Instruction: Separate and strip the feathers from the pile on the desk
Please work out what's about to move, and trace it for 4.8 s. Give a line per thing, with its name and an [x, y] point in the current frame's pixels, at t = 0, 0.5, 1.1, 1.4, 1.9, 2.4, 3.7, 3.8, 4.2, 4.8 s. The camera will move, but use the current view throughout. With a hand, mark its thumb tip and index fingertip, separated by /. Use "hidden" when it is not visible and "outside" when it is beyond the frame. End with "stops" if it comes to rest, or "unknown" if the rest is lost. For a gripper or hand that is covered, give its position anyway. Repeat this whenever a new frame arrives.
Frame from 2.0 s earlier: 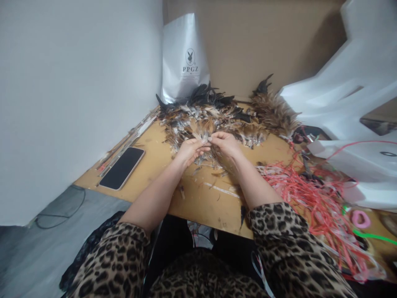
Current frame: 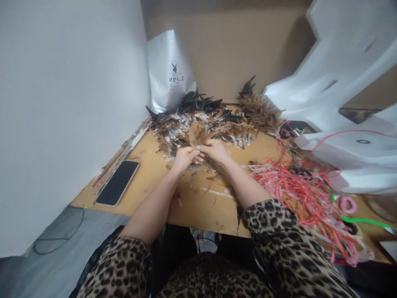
bunch of brown feathers: [197, 136] [198, 136] [195, 135] [196, 134] [196, 136] [197, 137] [206, 148] [206, 148] [210, 150] [208, 150]
left hand: [201, 151]/[202, 154] [202, 150]/[202, 154] [197, 146]/[199, 147] [198, 147]/[200, 148] [199, 148]/[201, 149] [199, 149]/[201, 149] [208, 159]/[209, 160] [207, 158]/[209, 160] [210, 161]/[209, 165] [207, 161]/[205, 166]
right hand: [197, 148]/[202, 152] [197, 145]/[201, 150] [237, 161]/[236, 163] [233, 164]/[234, 165] [221, 196]/[222, 194] [220, 165]/[224, 166] [216, 159]/[215, 160] [215, 160]/[214, 158] [215, 159]/[217, 163] [214, 162]/[213, 166]

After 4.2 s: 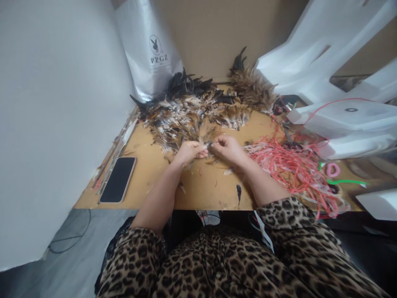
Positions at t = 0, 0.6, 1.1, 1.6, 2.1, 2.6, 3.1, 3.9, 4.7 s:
bunch of brown feathers: [206, 136] [204, 137] [208, 144] [217, 140] [207, 141] [217, 139] [207, 140] [217, 136] [211, 135]
left hand: [208, 147]/[206, 151] [205, 147]/[203, 153] [213, 162]/[207, 167] [214, 150]/[212, 156] [204, 155]/[204, 160] [212, 150]/[211, 155] [205, 156]/[204, 161] [212, 152]/[214, 154] [209, 145]/[208, 149]
right hand: [213, 145]/[214, 148] [212, 148]/[211, 151] [210, 153]/[209, 156] [214, 147]/[215, 148] [207, 153]/[209, 156] [214, 148]/[213, 150] [208, 153]/[209, 156] [212, 148]/[213, 150] [213, 144]/[216, 145]

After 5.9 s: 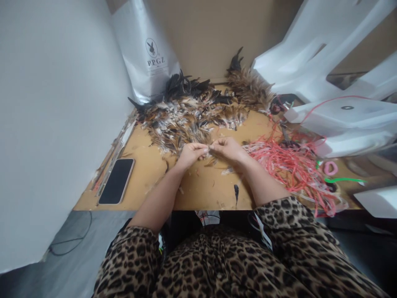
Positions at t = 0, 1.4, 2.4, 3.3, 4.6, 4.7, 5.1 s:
right hand: [210, 146]/[213, 151] [211, 150]/[210, 150] [208, 148]/[206, 150] [208, 150]/[206, 150] [210, 142]/[209, 146] [211, 141]/[211, 144] [214, 140]/[213, 142]

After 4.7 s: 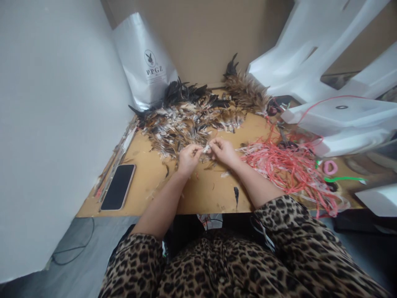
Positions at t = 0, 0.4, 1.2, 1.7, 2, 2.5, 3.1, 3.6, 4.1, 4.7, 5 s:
bunch of brown feathers: [203, 142] [204, 141] [198, 136] [203, 139] [204, 138] [203, 138] [205, 138] [204, 137] [205, 136] [242, 111] [237, 117]
left hand: [202, 150]/[203, 151] [203, 152]/[203, 153] [202, 147]/[199, 143] [206, 150]/[203, 148] [207, 150]/[204, 149] [204, 150]/[201, 149] [204, 151]/[202, 150] [207, 152]/[203, 151] [206, 150]/[203, 149] [206, 150]/[206, 151] [206, 151]/[206, 151]
right hand: [210, 144]/[209, 148] [212, 143]/[212, 146] [214, 136]/[215, 140] [208, 146]/[209, 146] [208, 148]/[210, 149] [206, 148]/[210, 150] [206, 147]/[210, 150] [206, 148]/[208, 151] [206, 146]/[210, 148] [241, 115]/[246, 120] [238, 123]/[239, 126]

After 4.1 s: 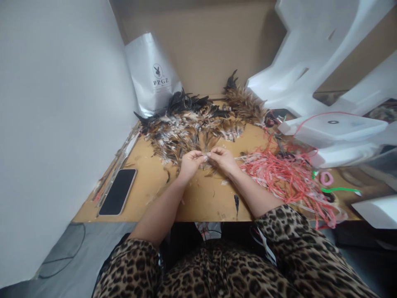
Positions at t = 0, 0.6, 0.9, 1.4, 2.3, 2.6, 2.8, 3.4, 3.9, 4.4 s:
bunch of brown feathers: [207, 144] [242, 121] [237, 127] [236, 127] [232, 129] stops
left hand: [208, 157]/[205, 156] [208, 157]/[208, 158] [208, 158]/[208, 158] [204, 156]/[205, 155] [186, 146]/[187, 146] [185, 146]/[186, 147] [184, 146]/[186, 146] [201, 153]/[199, 153] stops
right hand: [208, 153]/[211, 155] [241, 126]/[246, 130] [238, 133]/[238, 135] [240, 132]/[239, 134] [200, 155]/[199, 156] [198, 156]/[199, 157] [198, 151]/[202, 152] [199, 148]/[203, 149] stops

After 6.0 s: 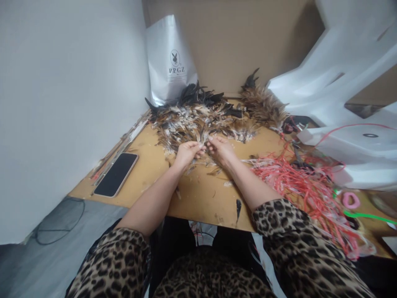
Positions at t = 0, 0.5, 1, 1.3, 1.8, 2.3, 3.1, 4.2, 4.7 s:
right hand: [210, 138]/[209, 142] [204, 143]/[207, 145] [207, 140]/[209, 144] [213, 136]/[215, 138] [208, 139]/[209, 141] [206, 138]/[206, 143] [204, 142]/[205, 144] [201, 149]/[201, 142] [202, 148]/[202, 146]

